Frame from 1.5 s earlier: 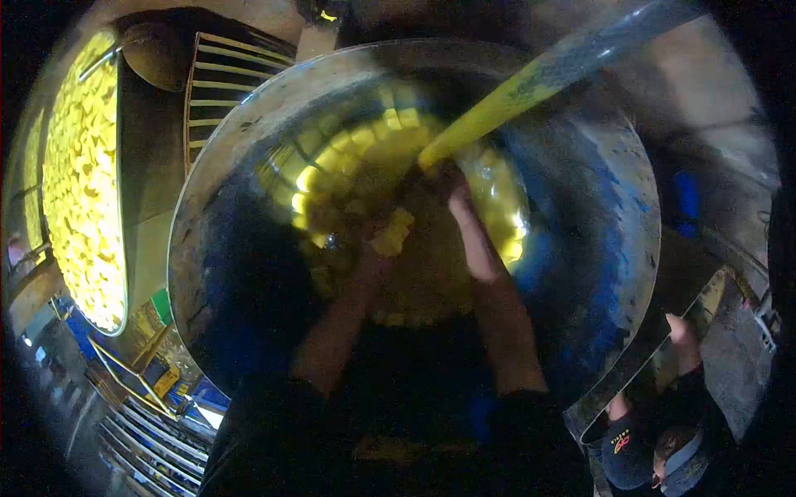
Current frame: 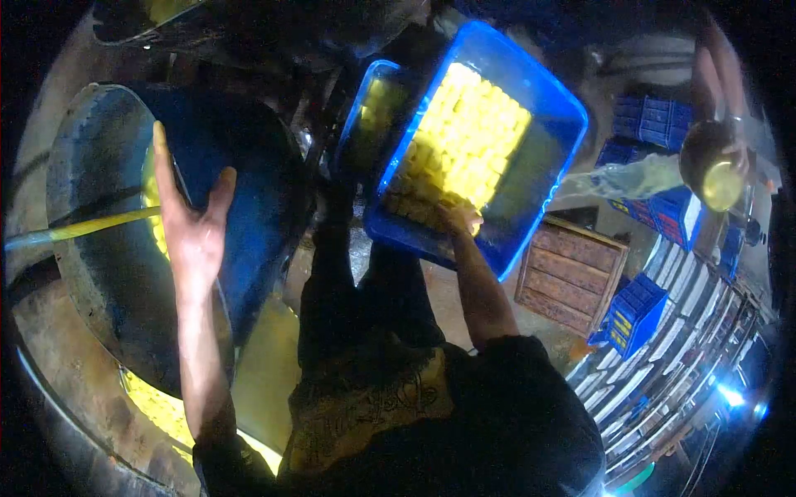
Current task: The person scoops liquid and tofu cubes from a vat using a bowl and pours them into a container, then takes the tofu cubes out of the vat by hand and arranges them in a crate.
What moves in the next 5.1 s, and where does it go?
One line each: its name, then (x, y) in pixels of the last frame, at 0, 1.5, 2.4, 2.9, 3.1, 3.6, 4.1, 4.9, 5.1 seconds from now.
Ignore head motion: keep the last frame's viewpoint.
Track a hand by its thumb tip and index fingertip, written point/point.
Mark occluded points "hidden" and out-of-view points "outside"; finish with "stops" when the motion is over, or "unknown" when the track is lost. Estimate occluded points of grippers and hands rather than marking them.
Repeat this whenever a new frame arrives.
handful of yellow tofu cubes: hidden hidden (216, 234) (204, 189) (198, 188) (184, 184) (187, 198) (138, 213) (120, 218)
left hand: (227, 169)/(164, 124) (237, 243)/(231, 230) (209, 235)/(210, 224) (198, 189)/(206, 189) (197, 187)/(203, 189) (187, 196)/(197, 191) (189, 191)/(198, 190) (154, 213)/(155, 197) (117, 218)/(122, 190)
right hand: (445, 200)/(471, 199) (123, 254)/(107, 243) (241, 197)/(238, 186) (171, 165)/(172, 156) (158, 178)/(157, 168) (169, 189)/(164, 183) (163, 202)/(160, 183) (120, 236)/(110, 226) (119, 237)/(94, 221)

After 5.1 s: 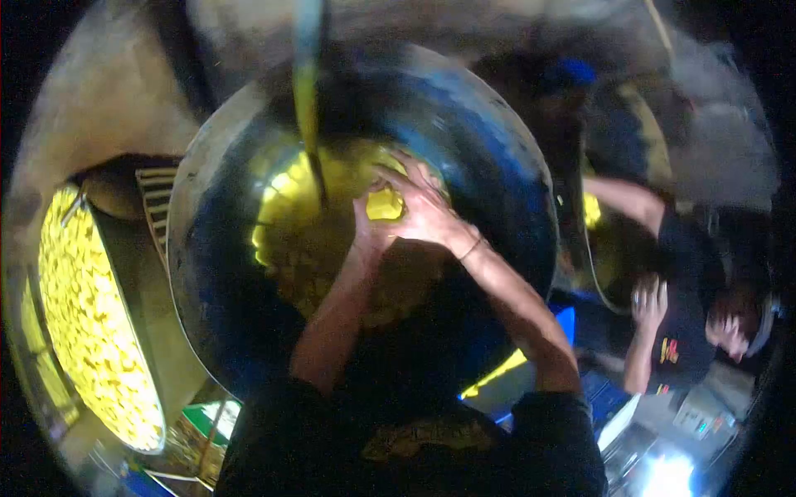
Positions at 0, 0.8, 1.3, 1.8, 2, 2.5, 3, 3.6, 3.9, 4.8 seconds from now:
handful of yellow tofu cubes: (386, 204) (506, 370) hidden hidden hidden hidden hidden hidden hidden hidden
left hand: (362, 183)/(391, 176) (538, 338)/(559, 306) (537, 336)/(544, 294) (366, 259)/(358, 249) (359, 256)/(350, 250) (359, 214)/(362, 216) (372, 198)/(374, 199) (367, 216)/(365, 211) (366, 218)/(362, 215) (342, 207)/(359, 205)
right hand: (381, 222)/(379, 171) (509, 366)/(508, 367) (465, 365)/(478, 370) (524, 320)/(532, 294) (420, 246)/(420, 223) (410, 243)/(416, 236) (383, 160)/(388, 156) (368, 212)/(367, 192) (350, 219)/(354, 197) (360, 211)/(356, 194)

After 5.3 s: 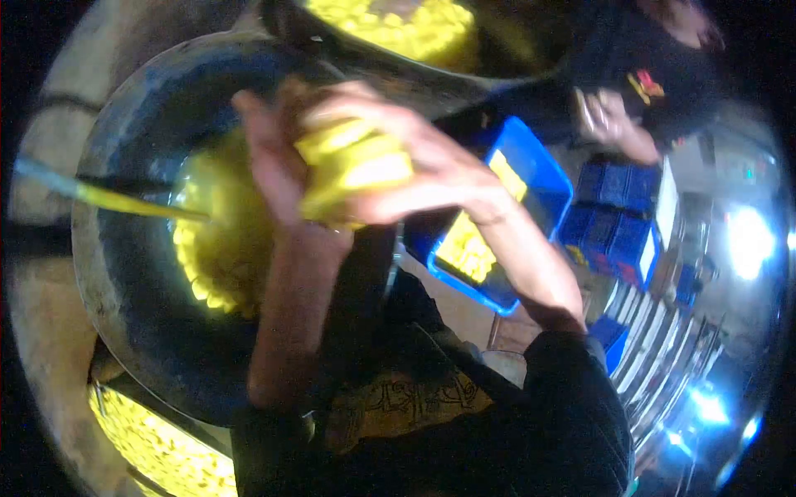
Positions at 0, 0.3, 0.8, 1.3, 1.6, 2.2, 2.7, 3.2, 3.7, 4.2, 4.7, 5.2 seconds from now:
handful of yellow tofu cubes: (351, 168) (530, 232) (445, 229) hidden hidden hidden hidden hidden hidden hidden hidden hidden
handful of yellow tofu cubes: hidden hidden hidden hidden hidden hidden hidden hidden (246, 196) (246, 182) (246, 169) (242, 184)
left hand: (237, 110)/(312, 88) (463, 185)/(417, 123) (405, 269)/(379, 239) (414, 209)/(392, 171) (395, 243)/(379, 223) (273, 261)/(263, 249) (239, 224)/(249, 216) (231, 202)/(240, 197) (238, 197)/(244, 192) (244, 177)/(244, 179) (250, 180)/(241, 179) (229, 188)/(237, 183)
right hand: (363, 218)/(318, 134) (539, 227)/(525, 211) (429, 225)/(443, 215) (446, 230)/(452, 223) (477, 188)/(478, 174) (288, 195)/(281, 182) (319, 175)/(316, 167) (221, 190)/(222, 177) (220, 169)/(221, 165) (237, 152)/(237, 149) (234, 164)/(234, 158) (234, 181)/(231, 175)

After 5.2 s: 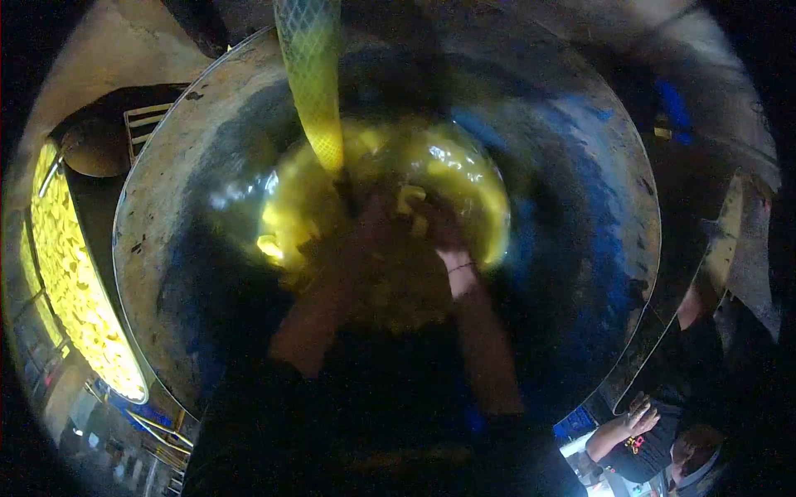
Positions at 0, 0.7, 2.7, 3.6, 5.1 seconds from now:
handful of yellow tofu cubes: (412, 205) (386, 213) (471, 354) hidden hidden
left hand: (393, 183)/(400, 181) (380, 197)/(390, 194) (540, 431)/(578, 419) (385, 294)/(388, 278) (380, 214)/(387, 206)
right hand: (418, 206)/(417, 190) (383, 186)/(391, 168) (477, 340)/(487, 345) (433, 294)/(432, 277) (390, 233)/(397, 204)

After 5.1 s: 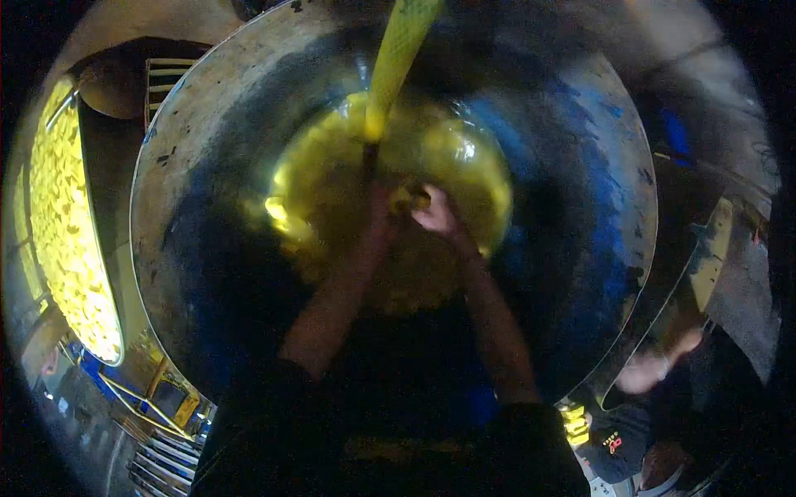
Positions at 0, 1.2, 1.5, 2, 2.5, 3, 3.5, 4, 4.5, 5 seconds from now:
handful of yellow tofu cubes: (408, 199) (403, 202) (466, 245) (521, 462) (460, 380) hidden hidden hidden hidden hidden
handful of yellow tofu cubes: hidden hidden hidden hidden hidden hidden hidden (387, 253) (394, 224) (401, 194)
left hand: (397, 189)/(405, 184) (382, 189)/(391, 179) (436, 197)/(477, 208) (557, 444)/(593, 423) (543, 426)/(580, 423) (543, 398)/(578, 373) (382, 276)/(381, 257) (396, 255)/(393, 237) (432, 211)/(422, 195) (391, 186)/(397, 181)
right hand: (406, 208)/(415, 182) (415, 215)/(413, 192) (454, 283)/(487, 221) (524, 470)/(529, 449) (467, 369)/(470, 371) (467, 368)/(470, 360) (470, 365)/(474, 339) (406, 256)/(420, 240) (414, 148)/(419, 139) (427, 182)/(430, 165)

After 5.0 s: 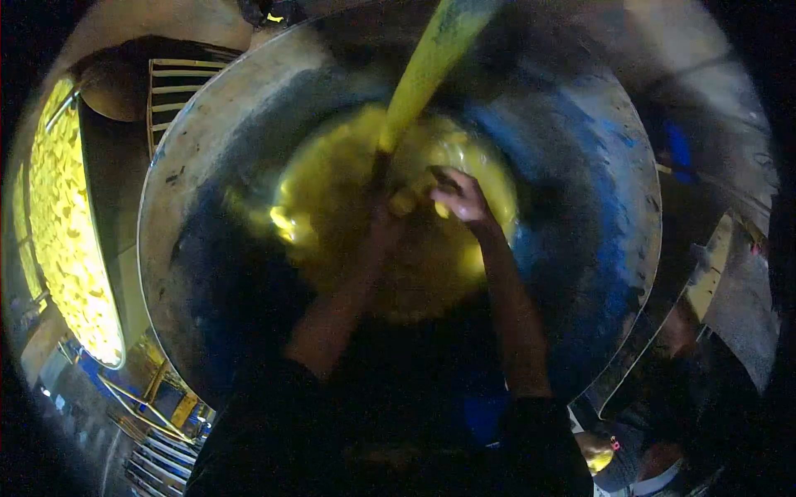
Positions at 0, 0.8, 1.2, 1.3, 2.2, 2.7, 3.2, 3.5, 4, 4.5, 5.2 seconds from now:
handful of yellow tofu cubes: (403, 201) (399, 216) (387, 217) (390, 214) (541, 488) (489, 354) hidden hidden hidden hidden hidden
left hand: (394, 193)/(399, 188) (381, 201)/(398, 198) (361, 207)/(381, 203) (369, 205)/(388, 200) (573, 466)/(601, 433) (546, 427)/(580, 419) (572, 421)/(595, 384) (393, 279)/(387, 268) (379, 263)/(374, 251) (392, 255)/(390, 247) (432, 209)/(422, 191)
right hand: (431, 192)/(434, 175) (437, 172)/(444, 158) (432, 179)/(434, 161) (428, 209)/(429, 183) outside/(553, 474) (489, 348)/(490, 351) (469, 353)/(474, 348) (554, 446)/(564, 440) (402, 269)/(406, 252) (445, 227)/(448, 208) (436, 173)/(443, 159)

